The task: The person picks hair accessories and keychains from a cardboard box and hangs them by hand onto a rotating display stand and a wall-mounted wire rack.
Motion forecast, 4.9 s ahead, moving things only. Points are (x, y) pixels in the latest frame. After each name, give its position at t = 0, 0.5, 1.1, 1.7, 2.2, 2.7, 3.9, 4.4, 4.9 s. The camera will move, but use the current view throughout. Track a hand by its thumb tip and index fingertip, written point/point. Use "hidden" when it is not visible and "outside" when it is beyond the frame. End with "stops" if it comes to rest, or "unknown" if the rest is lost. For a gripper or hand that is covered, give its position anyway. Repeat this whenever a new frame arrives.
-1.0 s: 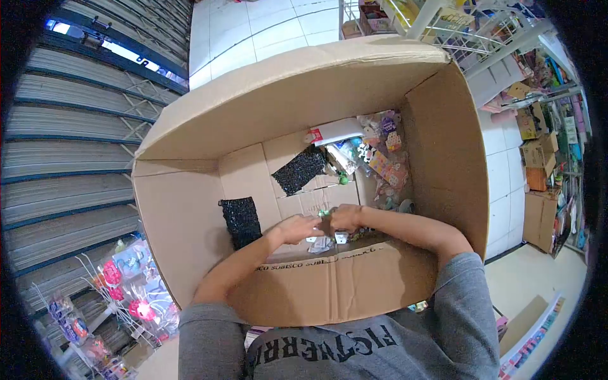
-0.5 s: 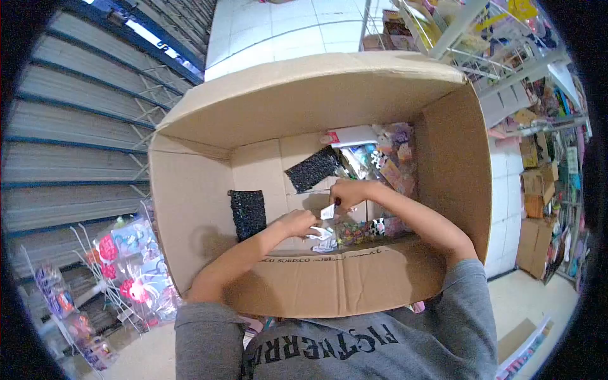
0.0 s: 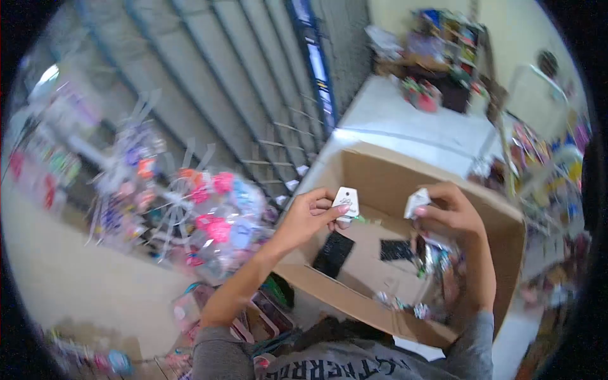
green bead necklace on white card: (346, 209) (55, 224) (25, 177) (28, 151) (42, 155) (42, 163) (39, 173) hidden hidden
pink bead necklace on white card: (420, 233) (114, 198) (24, 165) (27, 157) (33, 147) (34, 153) (54, 149) hidden hidden
left hand: (345, 209)/(343, 205) (23, 178)/(30, 170) unknown
right hand: (417, 213)/(413, 211) (64, 175)/(82, 181) unknown

